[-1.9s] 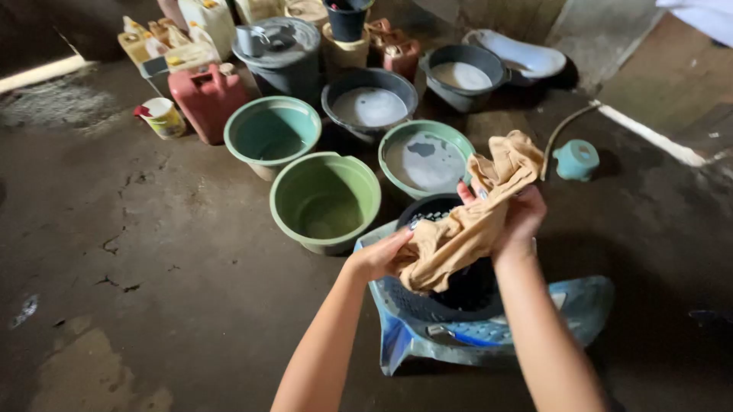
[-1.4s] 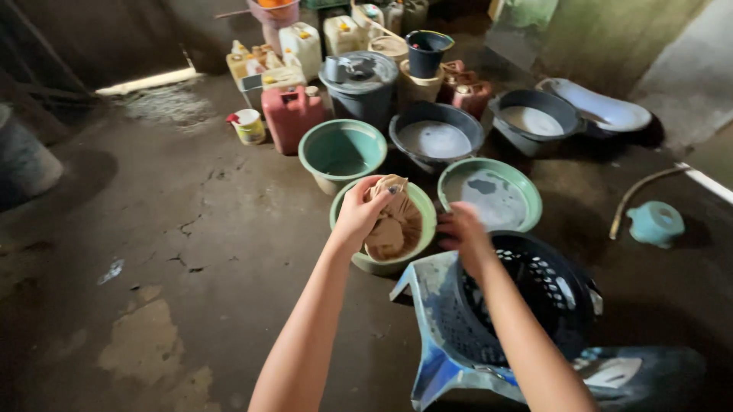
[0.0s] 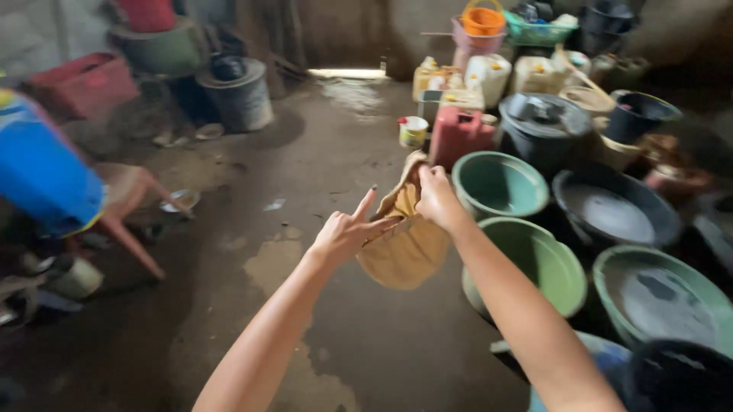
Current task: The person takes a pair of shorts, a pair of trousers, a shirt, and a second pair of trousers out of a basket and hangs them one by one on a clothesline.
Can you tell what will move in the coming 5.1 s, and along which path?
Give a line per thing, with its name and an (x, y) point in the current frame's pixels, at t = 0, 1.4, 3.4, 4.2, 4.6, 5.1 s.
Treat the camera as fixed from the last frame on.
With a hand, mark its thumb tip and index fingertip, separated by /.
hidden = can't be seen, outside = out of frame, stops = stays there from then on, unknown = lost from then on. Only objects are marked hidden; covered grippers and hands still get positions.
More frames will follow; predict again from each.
tan shorts: (403, 235) (125, 193) outside outside outside outside
left hand: (359, 232)/(387, 216) (40, 185)/(8, 172) unknown
right hand: (419, 200)/(421, 170) (178, 144)/(153, 128) outside outside outside outside

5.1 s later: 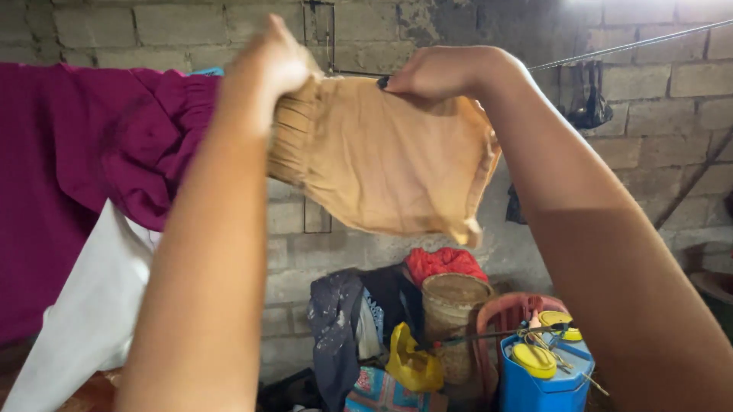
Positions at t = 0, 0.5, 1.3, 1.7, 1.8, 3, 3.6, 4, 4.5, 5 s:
tan shorts: (384, 154) (371, 151) (333, 156) (345, 149) (346, 149) (361, 100) (361, 100) hidden hidden hidden
left hand: (309, 67)/(284, 21) (291, 64)/(279, 78) (237, 94)/(235, 78) (269, 130)/(258, 90) (267, 132)/(254, 90) (368, 153)/(353, 97) (455, 368)/(452, 286) outside unknown
right hand: (392, 87)/(398, 99) (396, 96)/(405, 93) (395, 122)/(400, 95) (415, 139)/(419, 88) (419, 141)/(421, 87) unknown

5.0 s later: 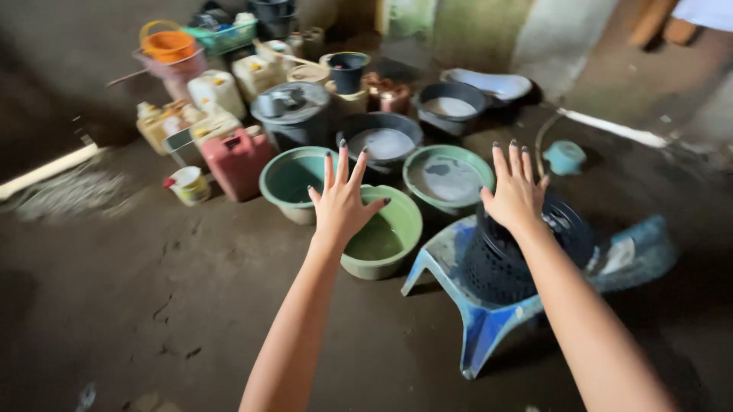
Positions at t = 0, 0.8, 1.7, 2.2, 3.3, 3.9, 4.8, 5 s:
black trousers: hidden (535, 249) (526, 253) (554, 149) (317, 214) (88, 337) (121, 337) (156, 355)
left hand: (384, 205)/(364, 153) (478, 200)/(475, 157) (510, 243)/(501, 202) (546, 174)/(520, 152) (182, 169)/(195, 139) outside outside outside
right hand: (483, 191)/(498, 145) (550, 219)/(551, 179) (536, 247)/(539, 246) (586, 120)/(602, 121) (347, 190)/(331, 188) (153, 209)/(128, 186) (66, 146)/(54, 155) (40, 160)/(12, 163)

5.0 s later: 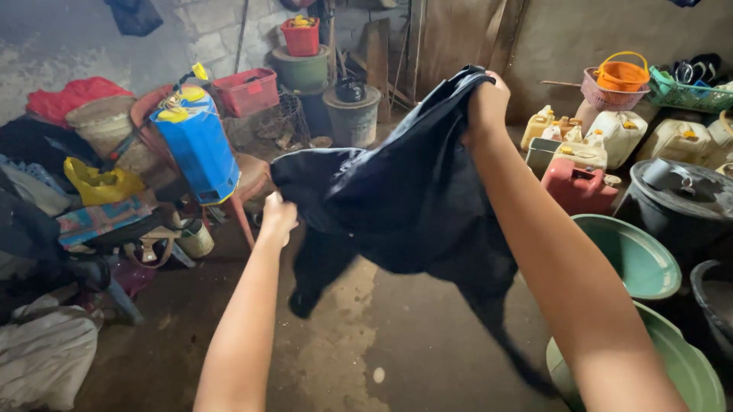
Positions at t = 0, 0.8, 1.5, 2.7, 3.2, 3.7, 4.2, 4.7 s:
black trousers: (401, 206) (420, 207) (326, 140) (316, 18) (273, 0) outside outside outside
left hand: (292, 201)/(291, 190) (377, 152)/(377, 151) (250, 25)/(234, 1) outside outside outside outside outside
right hand: (475, 75)/(466, 68) (444, 94)/(441, 83) (400, 126)/(400, 131) (301, 86)/(312, 54) (258, 22)/(256, 12) outside outside outside

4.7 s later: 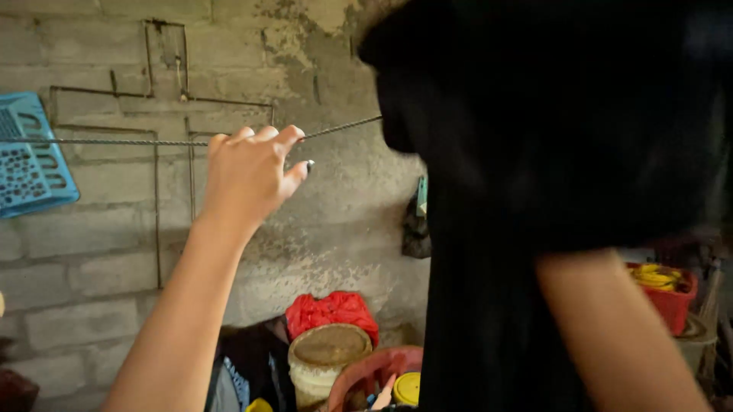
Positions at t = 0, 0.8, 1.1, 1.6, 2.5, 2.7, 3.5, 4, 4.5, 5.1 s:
black trousers: (538, 160) (469, 281) (433, 298) (406, 320) (331, 271) (333, 274) (292, 256) (325, 226) (399, 205) (355, 230)
rope clothesline: (309, 135) (320, 147) (326, 153) (607, 105) (607, 105) (607, 105) (607, 105) (607, 105) hidden hidden
left hand: (306, 166)/(293, 136) (278, 202)/(273, 174) (255, 189)/(247, 162) (350, 176)/(329, 172) (104, 200)/(76, 224) (56, 195)/(97, 206) (96, 171)/(108, 171) (98, 86)/(108, 97) outside outside
right hand: (477, 102)/(481, 93) (407, 116)/(396, 107) (468, 129)/(475, 138) (441, 172)/(477, 145) (480, 105)/(484, 121) (482, 103)/(490, 114) (445, 124)/(442, 131) (465, 51)/(449, 57) (505, 79)/(499, 84) (597, 118)/(592, 122)

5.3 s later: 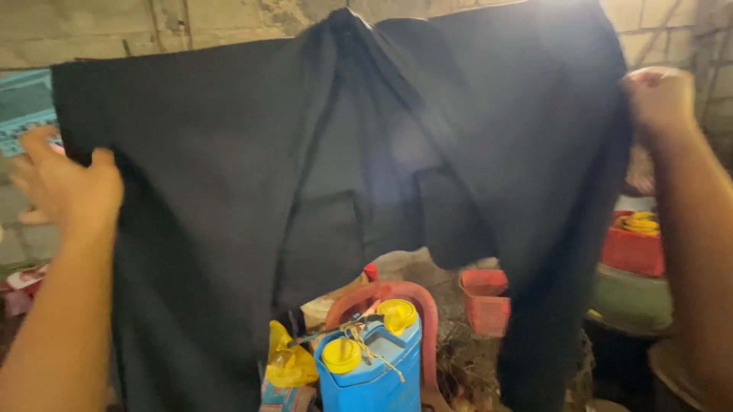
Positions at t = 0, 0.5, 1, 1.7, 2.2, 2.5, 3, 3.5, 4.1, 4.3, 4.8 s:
black trousers: (349, 160) (359, 162) (381, 163) (405, 180) (405, 180) (405, 180) (405, 180) (405, 180) hidden hidden hidden
left hand: (100, 158)/(56, 139) (282, 79)/(249, 25) (350, 83)/(324, 24) (417, 114)/(391, 58) (448, 246)/(442, 177) (460, 335)/(457, 266) outside unknown
right hand: (636, 86)/(629, 92) (536, 91)/(591, 64) (566, 86)/(578, 76) (612, 125)/(699, 78) (597, 209)/(651, 153) (626, 341)/(684, 276) outside unknown

